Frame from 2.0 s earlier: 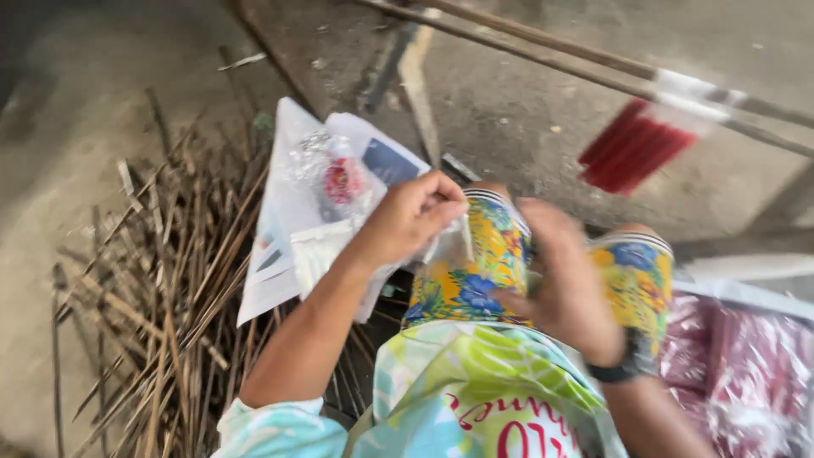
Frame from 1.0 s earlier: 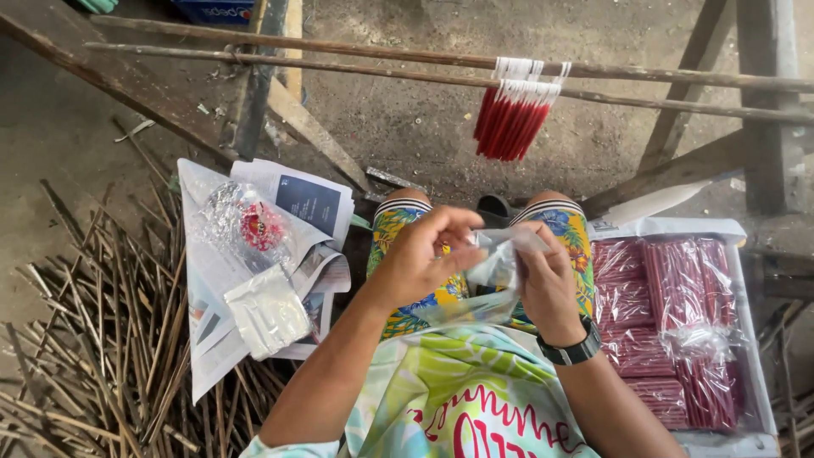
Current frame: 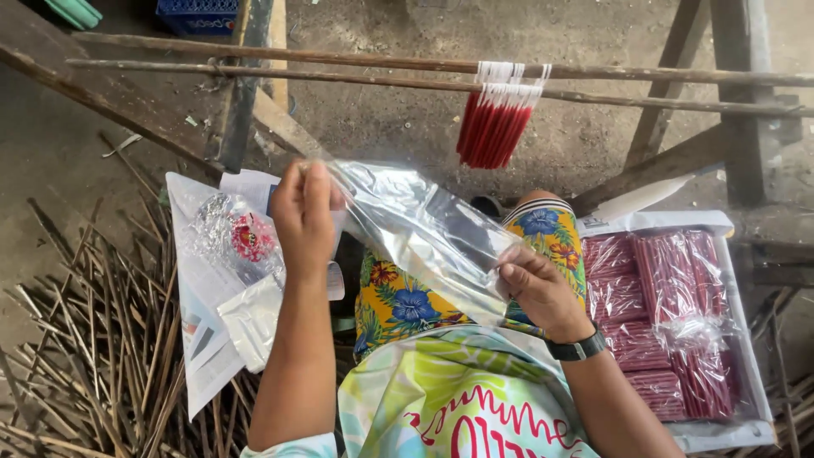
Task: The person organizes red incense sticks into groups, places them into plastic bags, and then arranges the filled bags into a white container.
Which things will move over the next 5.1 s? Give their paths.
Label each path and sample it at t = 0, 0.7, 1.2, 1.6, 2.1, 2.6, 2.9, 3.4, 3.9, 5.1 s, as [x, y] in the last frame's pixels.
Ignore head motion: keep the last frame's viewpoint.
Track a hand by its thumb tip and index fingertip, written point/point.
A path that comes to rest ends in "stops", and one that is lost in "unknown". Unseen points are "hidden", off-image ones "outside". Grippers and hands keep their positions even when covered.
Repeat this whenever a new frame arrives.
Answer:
clear plastic bag: [426, 235] [488, 218] [501, 234] [493, 252] [490, 257] [513, 239] [486, 238] [491, 228] [487, 217] [497, 204]
bunch of red incense sticks: [493, 131] [493, 131] [493, 131] [493, 131] [537, 125] [509, 163] [523, 169] [510, 159] [496, 147] [502, 151]
left hand: [323, 168]/[328, 191] [520, 287]/[494, 268] [474, 225]/[460, 231] [491, 112]/[473, 107] [558, 125]/[552, 125] [541, 166]/[541, 158] [552, 157]/[555, 152] [542, 155]/[540, 149] [524, 132]/[520, 125] [494, 100]/[487, 79]
right hand: [504, 264]/[499, 264] [522, 252]/[509, 262] [532, 250]/[541, 234] [524, 254]/[523, 248] [518, 253]/[520, 258] [540, 226]/[540, 217] [527, 219]/[528, 220] [524, 216]/[516, 214] [510, 216]/[510, 203] [506, 215]/[512, 219]

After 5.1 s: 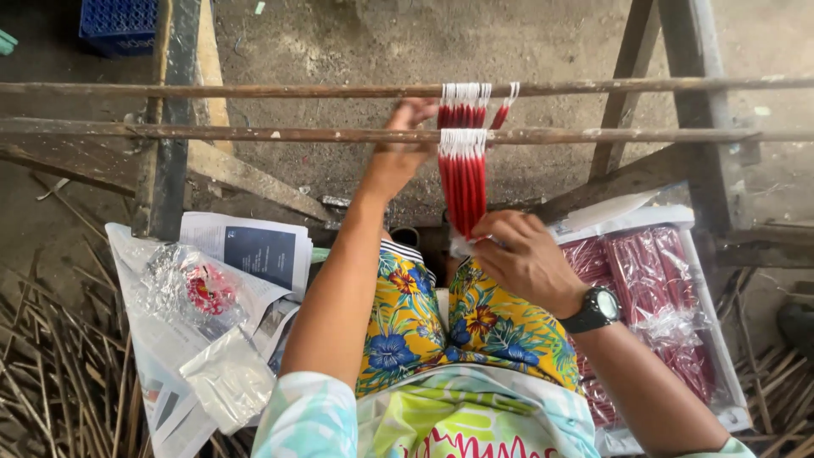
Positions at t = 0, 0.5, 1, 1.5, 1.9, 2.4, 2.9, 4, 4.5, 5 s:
clear plastic bag: [463, 242] [471, 237] [436, 231] [460, 230] hidden hidden hidden [465, 206] [466, 185] [472, 289]
bunch of red incense sticks: [463, 182] [470, 177] [458, 179] [466, 181] [469, 176] [475, 176] [488, 179] [499, 158] [501, 154] [491, 279]
bunch of red incense sticks: [463, 112] [446, 144] [415, 173] [403, 193] [418, 191] [425, 188] [433, 187] [457, 157] [462, 158] [457, 310]
long thin wooden rod: [401, 135] [401, 135] [401, 135] [401, 135] [401, 135] [401, 135] [401, 135] [401, 135] [412, 124] [351, 248]
long thin wooden rod: [413, 90] [413, 90] [413, 90] [413, 90] [413, 90] [413, 90] [413, 90] [413, 90] [427, 122] [387, 218]
left hand: [449, 133]/[439, 110] [485, 141]/[480, 132] [457, 159]/[439, 152] [428, 196]/[428, 174] [437, 165]/[424, 156] [443, 166]/[425, 158] [460, 173]/[444, 165] [455, 169]/[447, 145] [409, 137]/[409, 118] [404, 252]/[360, 232]
right hand: [473, 253]/[480, 256] [479, 234]/[475, 233] [442, 244]/[445, 243] [457, 251]/[455, 250] [452, 262]/[441, 250] [460, 271]/[439, 252] [462, 260]/[457, 262] [464, 196]/[473, 199] [481, 193]/[483, 193] [524, 268]/[511, 261]

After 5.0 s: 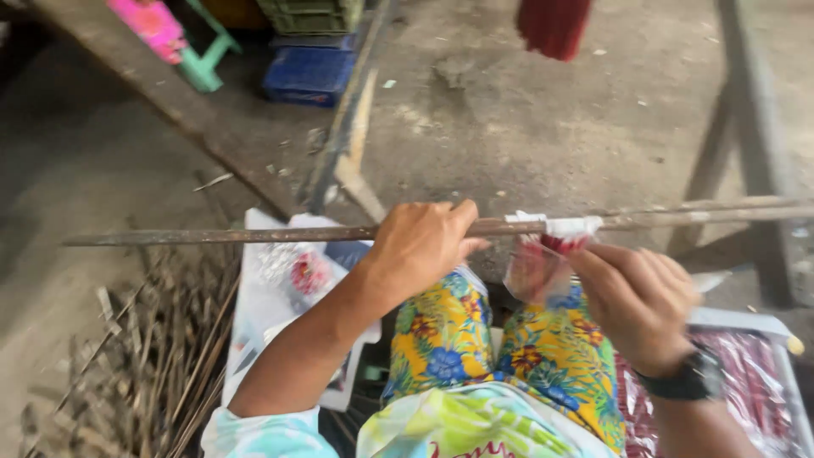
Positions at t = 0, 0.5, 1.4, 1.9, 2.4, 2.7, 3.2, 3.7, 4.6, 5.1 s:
clear plastic bag: [537, 274] outside [446, 436] [455, 415] [473, 403] [481, 400] [452, 441] [452, 444] [497, 404] [511, 399]
bunch of red incense sticks: [555, 254] outside [449, 439] [458, 420] [476, 407] [484, 403] [456, 443] [456, 446] [500, 413] [517, 403]
bunch of red incense sticks: [529, 257] outside [441, 431] [450, 410] [468, 398] [476, 394] [443, 440] [445, 442] [490, 396] [505, 394]
long thin wooden rod: [452, 229] outside [239, 452] outside hidden hidden hidden hidden hidden hidden
long thin wooden rod: [477, 224] outside outside outside [573, 382] [582, 366] [386, 442] [362, 442] [113, 309] hidden
left hand: [486, 248]/[458, 225] [418, 440]/[389, 411] [222, 403]/[210, 414] outside [455, 456]/[441, 440] [462, 446]/[466, 418] [374, 424]/[370, 415] [333, 416]/[288, 433] outside outside/[518, 452]
right hand: [581, 263]/[572, 257] outside [466, 418]/[472, 402] [479, 385]/[491, 386] [481, 363]/[493, 362] [480, 363]/[492, 368] [456, 428]/[462, 407] [449, 426]/[449, 403] [538, 394]/[530, 339] [528, 375]/[517, 362]

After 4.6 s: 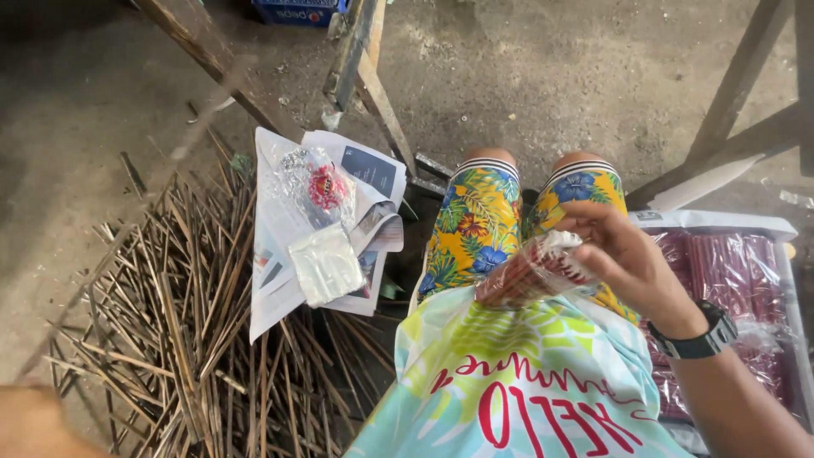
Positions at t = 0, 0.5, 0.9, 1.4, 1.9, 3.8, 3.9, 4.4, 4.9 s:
clear plastic bag: [534, 270] [557, 255] [614, 261] [533, 243] [545, 240] [808, 445] outside [777, 357] [767, 363]
bunch of red incense sticks: [537, 277] [562, 258] [613, 270] [546, 253] [559, 254] [808, 454] [813, 423] [786, 366] [773, 366]
bunch of red incense sticks: [527, 263] [551, 251] [601, 260] [521, 248] [530, 255] [807, 434] [805, 408] [771, 369] [756, 361]
left hand: [32, 378]/[22, 403] [559, 323]/[566, 292] [560, 269]/[541, 286] [508, 257]/[487, 175] [516, 234]/[492, 228] [434, 227]/[412, 236] [432, 233]/[411, 247] [427, 239]/[408, 252] [421, 238]/[401, 251]
right hand: [577, 253]/[566, 209] [564, 242]/[551, 233] [671, 248]/[603, 161] [513, 254]/[516, 245] [525, 262]/[525, 239] outside outside [721, 324]/[772, 331] [741, 360]/[788, 384]

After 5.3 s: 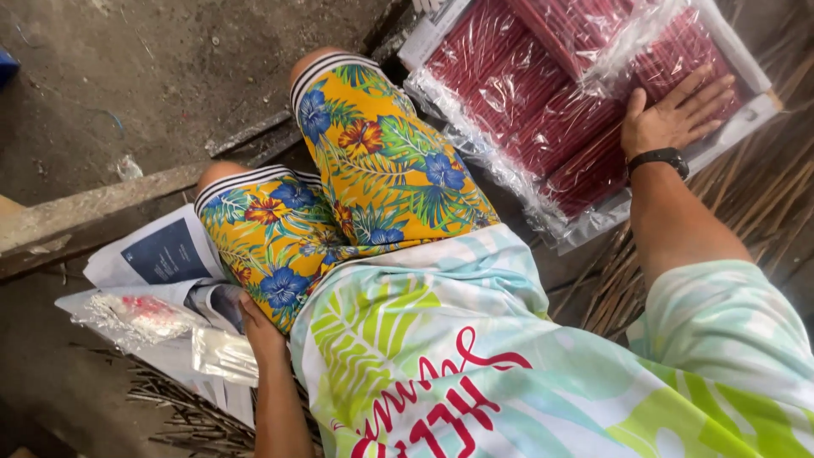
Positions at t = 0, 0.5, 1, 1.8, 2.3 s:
clear plastic bag: [680, 70] [679, 68] [687, 105] [659, 121] [678, 80]
bunch of red incense sticks: [689, 66] [687, 65] [700, 100] [670, 123] [688, 75]
bunch of red incense sticks: [666, 76] [667, 76] [675, 115] [653, 138] [666, 89]
left hand: [240, 296]/[247, 290] [294, 294]/[240, 292] [294, 277]/[234, 259] [292, 337]/[276, 324] [298, 326]/[257, 294]
right hand: [636, 90]/[710, 72] [645, 88]/[712, 66] [474, 161]/[445, 120] [591, 103]/[640, 46] [693, 95]/[745, 70]

